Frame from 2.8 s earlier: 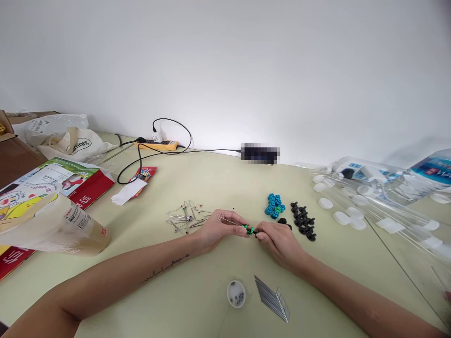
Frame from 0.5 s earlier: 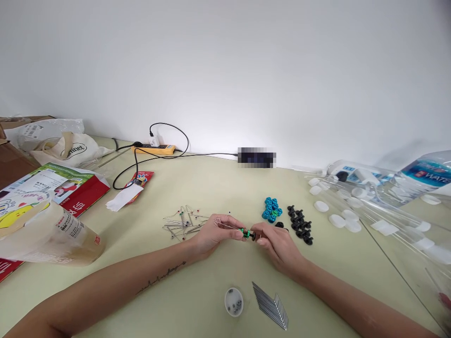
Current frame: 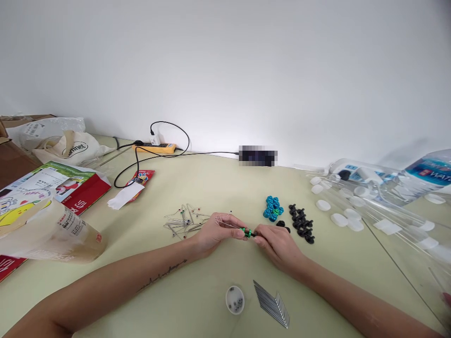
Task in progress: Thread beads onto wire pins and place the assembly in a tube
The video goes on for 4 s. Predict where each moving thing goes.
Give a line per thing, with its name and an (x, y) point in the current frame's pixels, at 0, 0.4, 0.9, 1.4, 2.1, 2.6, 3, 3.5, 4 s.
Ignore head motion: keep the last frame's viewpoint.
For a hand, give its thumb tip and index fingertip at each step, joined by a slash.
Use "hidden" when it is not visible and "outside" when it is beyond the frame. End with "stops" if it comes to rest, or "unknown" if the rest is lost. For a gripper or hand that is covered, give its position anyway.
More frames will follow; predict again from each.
right hand: (256, 237)/(258, 243) (254, 236)/(253, 235) (263, 239)/(254, 233) (264, 238)/(250, 230) (264, 235)/(253, 230) (263, 234)/(253, 231) (263, 233)/(253, 230) (254, 236)/(254, 237) (256, 236)/(256, 239)

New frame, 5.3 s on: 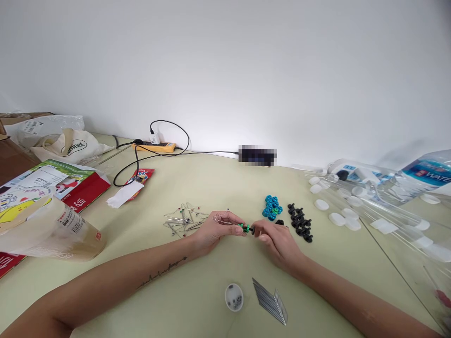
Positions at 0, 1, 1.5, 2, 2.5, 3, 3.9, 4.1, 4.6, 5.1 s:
right hand: (264, 237)/(255, 235) (263, 234)/(250, 229) (256, 234)/(253, 231) (261, 235)/(249, 221) (260, 237)/(250, 224) (262, 230)/(260, 238) (256, 233)/(253, 231) (256, 232)/(254, 236) (256, 236)/(254, 236) (257, 233)/(253, 234)

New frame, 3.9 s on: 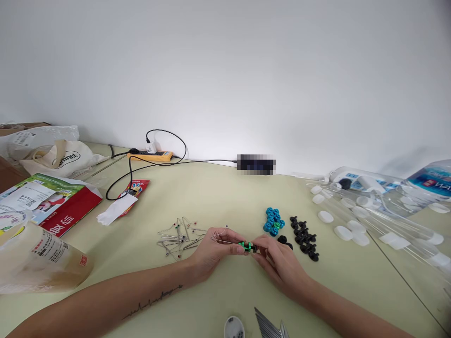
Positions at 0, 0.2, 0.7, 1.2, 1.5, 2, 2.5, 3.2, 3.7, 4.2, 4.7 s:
right hand: (257, 254)/(254, 252) (257, 253)/(255, 257) (256, 258)/(255, 258) (258, 255)/(254, 255) (258, 258)/(258, 262) (258, 257)/(256, 259) (258, 258)/(256, 260) (258, 259)/(258, 262) (258, 258)/(258, 261) (257, 256)/(255, 255) (284, 201)/(263, 188)

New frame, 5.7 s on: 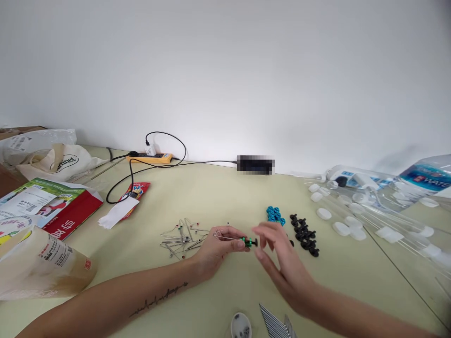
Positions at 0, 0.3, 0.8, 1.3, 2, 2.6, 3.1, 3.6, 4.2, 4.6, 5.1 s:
right hand: (261, 243)/(251, 223) (259, 254)/(254, 238) (259, 248)/(257, 257) (258, 247)/(258, 257) (258, 246)/(255, 250) (255, 249)/(257, 251) (257, 247)/(259, 257) (259, 245)/(263, 269) (256, 249)/(258, 255) (257, 247)/(259, 256) (264, 239)/(261, 260)

